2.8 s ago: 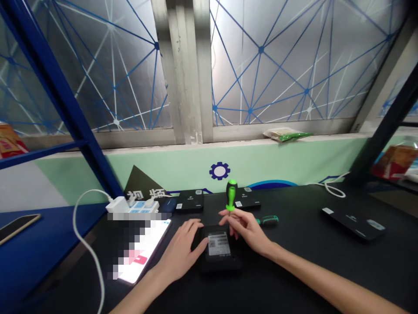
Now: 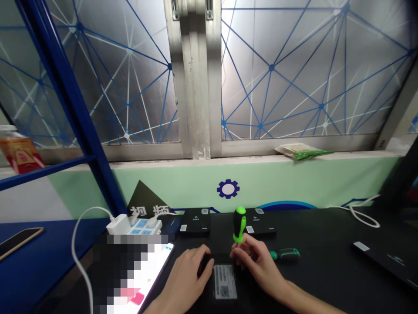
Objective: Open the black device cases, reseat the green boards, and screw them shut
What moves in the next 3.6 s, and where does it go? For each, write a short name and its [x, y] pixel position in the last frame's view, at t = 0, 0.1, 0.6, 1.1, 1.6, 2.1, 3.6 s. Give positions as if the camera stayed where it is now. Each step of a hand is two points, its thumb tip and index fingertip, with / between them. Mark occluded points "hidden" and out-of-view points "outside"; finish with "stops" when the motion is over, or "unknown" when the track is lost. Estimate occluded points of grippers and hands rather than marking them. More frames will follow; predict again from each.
right hand: [234, 249]/[234, 254] [234, 249]/[232, 253] [228, 255]/[234, 257] [230, 252]/[234, 258] [230, 250]/[231, 257] [229, 256]/[235, 255] [234, 251]/[232, 255]

